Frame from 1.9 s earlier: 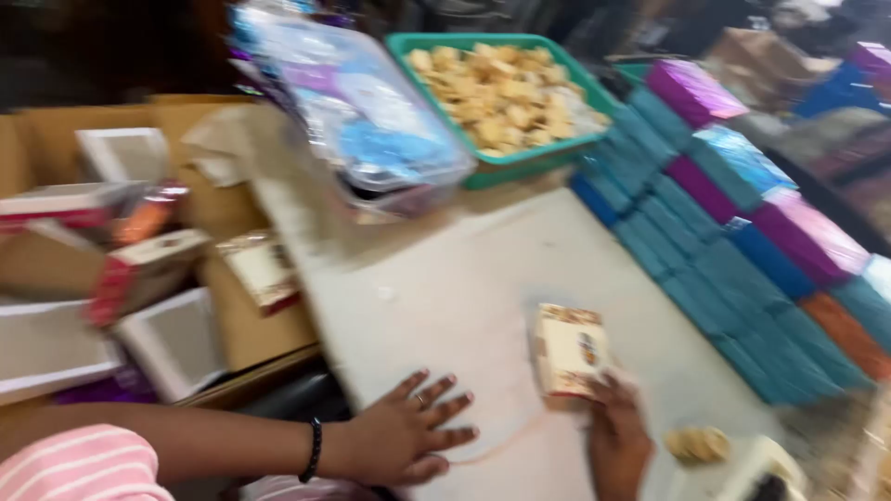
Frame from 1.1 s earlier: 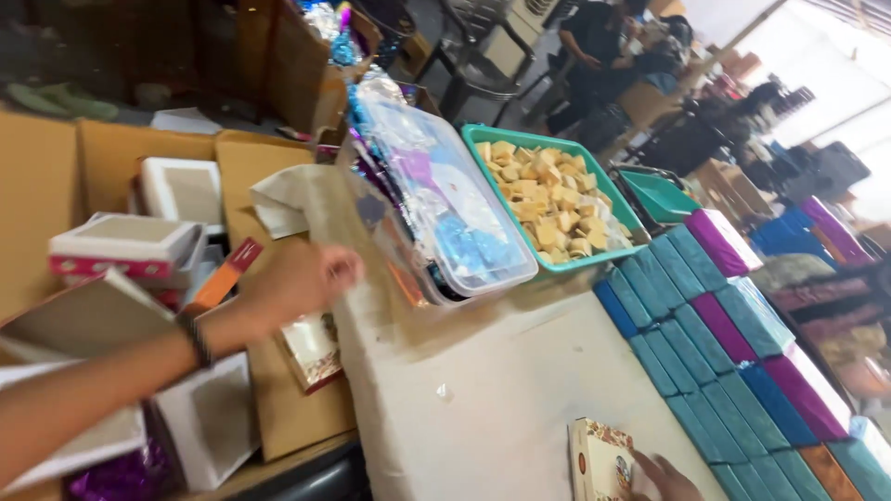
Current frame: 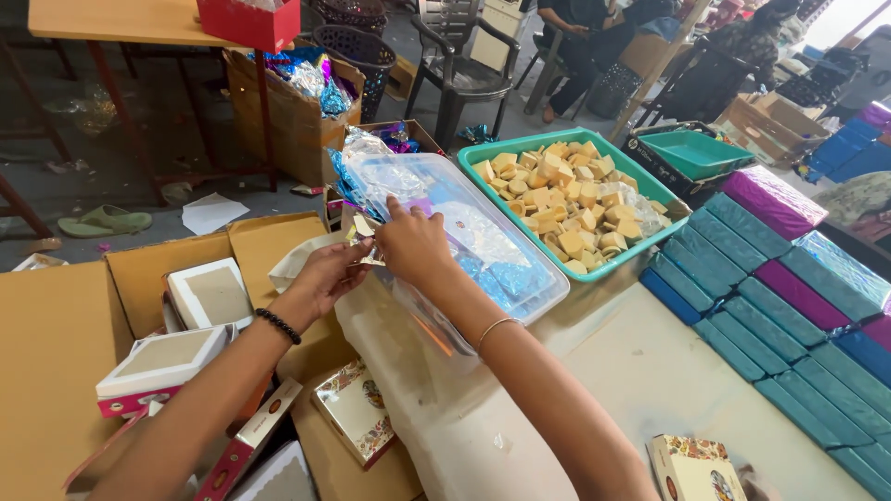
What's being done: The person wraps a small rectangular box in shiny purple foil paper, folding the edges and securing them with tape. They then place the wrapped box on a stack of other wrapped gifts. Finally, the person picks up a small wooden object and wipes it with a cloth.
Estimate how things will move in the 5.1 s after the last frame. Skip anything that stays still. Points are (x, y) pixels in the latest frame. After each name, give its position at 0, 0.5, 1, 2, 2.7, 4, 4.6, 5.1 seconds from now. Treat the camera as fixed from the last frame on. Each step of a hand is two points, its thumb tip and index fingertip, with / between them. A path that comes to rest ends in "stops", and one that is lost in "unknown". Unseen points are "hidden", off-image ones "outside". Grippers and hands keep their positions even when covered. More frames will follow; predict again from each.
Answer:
clear plastic container lid: (459, 234) (456, 238) (459, 241) (463, 224) (457, 207) (469, 200) (475, 191) (460, 210)
stack of colourful foil sheets: (425, 244) (419, 254) (427, 252) (433, 260) (430, 257) (447, 234) (429, 229) (426, 239)
left hand: (368, 245)/(363, 252) (364, 233)/(343, 250) (359, 248)/(360, 242) (392, 248)/(396, 241) (402, 276)/(400, 258) (417, 277)/(444, 224) (418, 287)/(412, 282) (416, 282)/(429, 272)
right hand: (385, 245)/(385, 239) (379, 259)/(379, 243) (387, 237)/(388, 238) (412, 258)/(395, 210) (440, 236)/(396, 191) (425, 329)/(417, 295) (484, 282)/(475, 246) (471, 284)/(461, 271)

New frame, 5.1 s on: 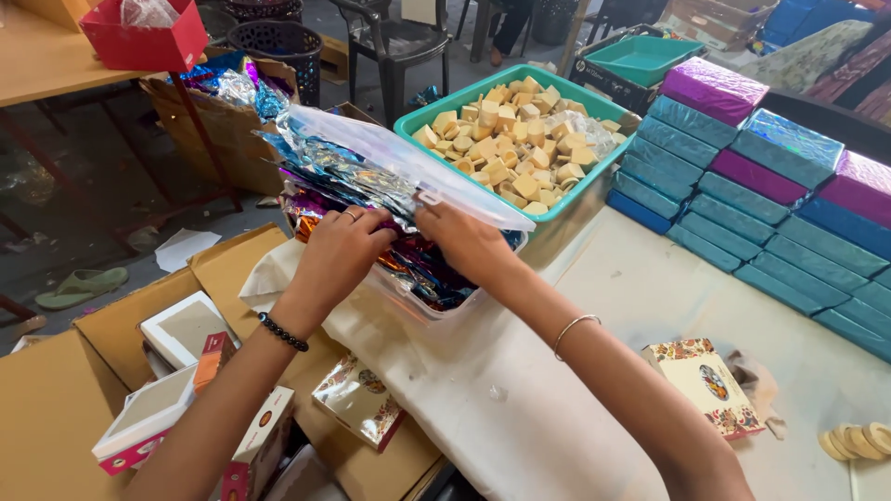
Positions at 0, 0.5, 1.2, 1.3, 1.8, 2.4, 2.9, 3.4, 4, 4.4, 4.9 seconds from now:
purple and silver foil sheet: hidden hidden (414, 219) (414, 219) (414, 219) (419, 244) (368, 215) (370, 231) (405, 280) (423, 337) (482, 410)
clear plastic container lid: (414, 167) (417, 153) (421, 142) (420, 145) (415, 148) (420, 147) (412, 162) (408, 170) (410, 195) (407, 200) (398, 200)
stack of colourful foil sheets: (376, 202) (373, 192) (385, 179) (386, 172) (380, 182) (372, 177) (367, 194) (369, 199) (389, 229) stops
left hand: (381, 247)/(392, 234) (364, 268)/(372, 260) (392, 200)/(399, 205) (398, 187)/(406, 191) (352, 197)/(367, 198) (399, 255)/(392, 247) (421, 256)/(426, 256) (390, 293)/(387, 290) (405, 231)/(443, 224) (401, 233)/(420, 230) (390, 232)/(410, 226)
right hand: (437, 235)/(424, 224) (428, 242)/(428, 221) (419, 240)/(432, 214) (422, 246)/(433, 210) (432, 267)/(428, 193) (414, 228)/(422, 205) (403, 244)/(409, 232) (413, 274)/(414, 265) (410, 334)/(403, 314) (423, 430)/(409, 405) outside

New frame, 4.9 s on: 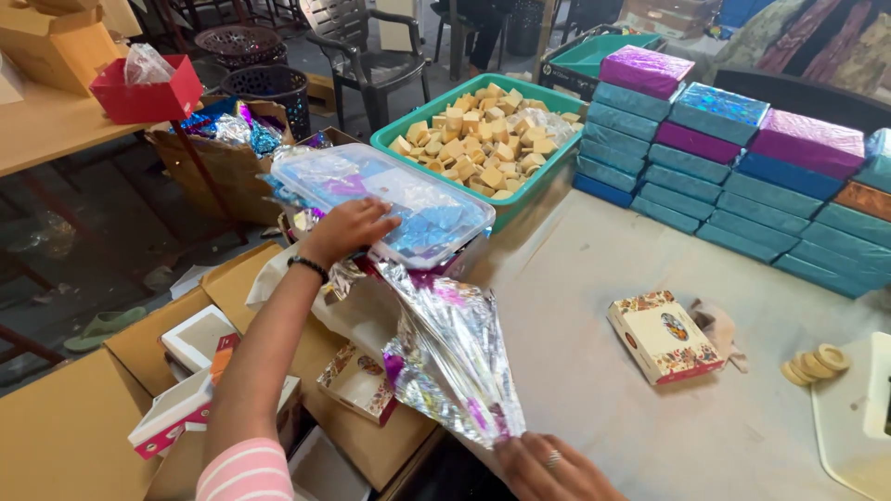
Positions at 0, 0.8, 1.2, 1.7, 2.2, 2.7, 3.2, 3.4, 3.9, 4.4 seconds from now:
small cream box with floral print: (664, 337) (664, 337) (664, 337) (709, 332) (721, 343) (705, 374) (706, 377) (707, 375) (701, 366) (689, 325)
purple and silver foil sheet: (450, 351) (607, 387) (595, 326) (615, 312) (694, 359) (694, 356) (713, 350) (711, 347) (712, 336) (700, 338)
clear plastic container lid: (384, 200) (424, 208) stops
small pale pink cloth: (716, 330) (750, 322) (799, 277) (766, 257) stops
left hand: (379, 229)/(396, 221) (619, 433)/(637, 401) (611, 341)/(603, 304) (654, 340)/(647, 305) (654, 292)/(654, 289) (645, 268)/(631, 270) (684, 298)/(691, 298) (691, 315)/(713, 306) (651, 266)/(649, 252) (618, 286)/(594, 296)
right hand: (518, 462)/(503, 443) (726, 357)/(722, 329) (721, 340)/(723, 324) (704, 342)/(721, 325) (740, 386)/(736, 344) (691, 409)/(692, 380) (695, 404)/(691, 384) (696, 402)/(691, 382) (684, 405)/(686, 370) (639, 390)/(657, 340)

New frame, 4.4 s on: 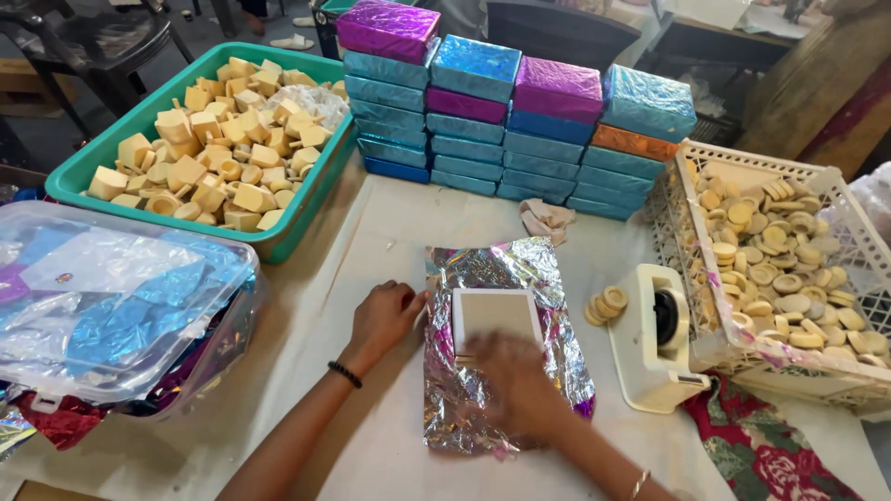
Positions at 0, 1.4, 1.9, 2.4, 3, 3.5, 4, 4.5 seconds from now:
purple and silver foil sheet: (503, 348) (503, 339) (492, 349) (500, 343) (508, 349) (507, 358) (499, 340) (475, 339)
right hand: (466, 412)/(472, 350) (437, 440)/(430, 427) (447, 438)/(439, 423) (435, 445)/(425, 426) (469, 462)/(453, 448) (614, 419)/(610, 392) (554, 404)/(550, 384) (540, 429)/(534, 385)

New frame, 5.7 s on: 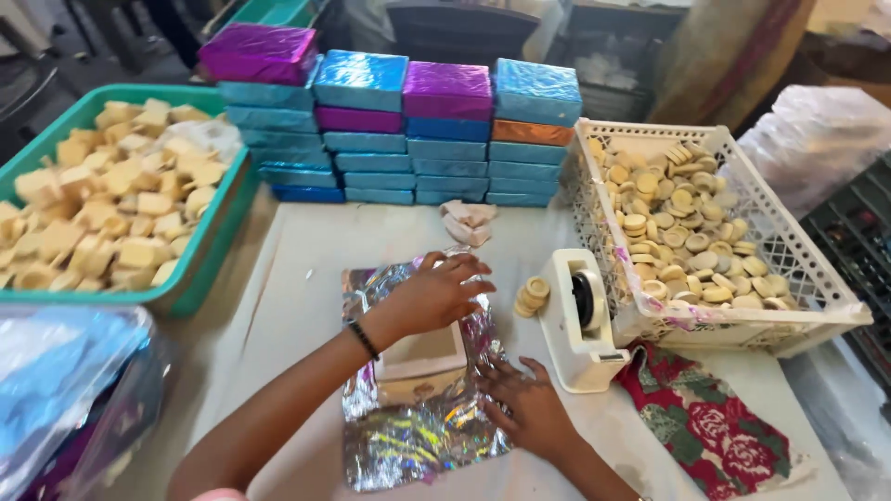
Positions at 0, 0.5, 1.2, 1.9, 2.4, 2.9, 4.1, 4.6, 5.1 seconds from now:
small cream box with floral print: (419, 349) (419, 349) (419, 349) (419, 349) (419, 349) (380, 342) (404, 350) (413, 345) (392, 345)
purple and silver foil sheet: (422, 379) (417, 381) (405, 353) (414, 328) (417, 327) (413, 326) (412, 356) (418, 334) (416, 330)
left hand: (474, 313)/(489, 292) (306, 462)/(331, 446) (365, 500)/(360, 454) (378, 365)/(375, 338) (401, 351)/(390, 326) (366, 393)/(338, 329) (361, 465)/(376, 444) (381, 400)/(380, 390) (357, 328)/(352, 315)
right hand: (484, 406)/(474, 383) (535, 429)/(506, 410) (522, 387)/(511, 383) (482, 308)/(488, 296) (413, 329)/(399, 292) (437, 385)/(384, 298) (435, 338)/(413, 311) (438, 339)/(408, 309) (432, 326)/(416, 311)

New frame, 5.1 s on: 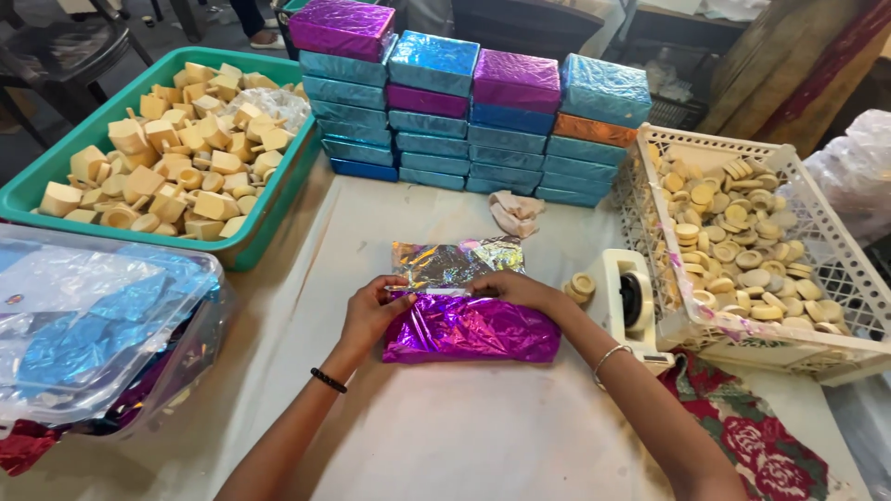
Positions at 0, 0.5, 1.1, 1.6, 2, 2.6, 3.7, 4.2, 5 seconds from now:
purple and silver foil sheet: (465, 309) (468, 317) (480, 317) (483, 323) (474, 331) (477, 322) (469, 324) stops
left hand: (412, 297)/(408, 286) (414, 301)/(404, 281) (460, 313)/(457, 298) (460, 308)/(459, 269) (452, 302)/(450, 290) (448, 313)/(448, 319) (458, 363)/(447, 310) stops
right hand: (479, 308)/(465, 292) (488, 325)/(477, 312) (496, 309)/(474, 293) (487, 262)/(482, 251) (497, 312)/(486, 301) (447, 386)/(470, 315) (542, 315)/(526, 306) (458, 388)/(460, 341) (473, 364)/(477, 299)

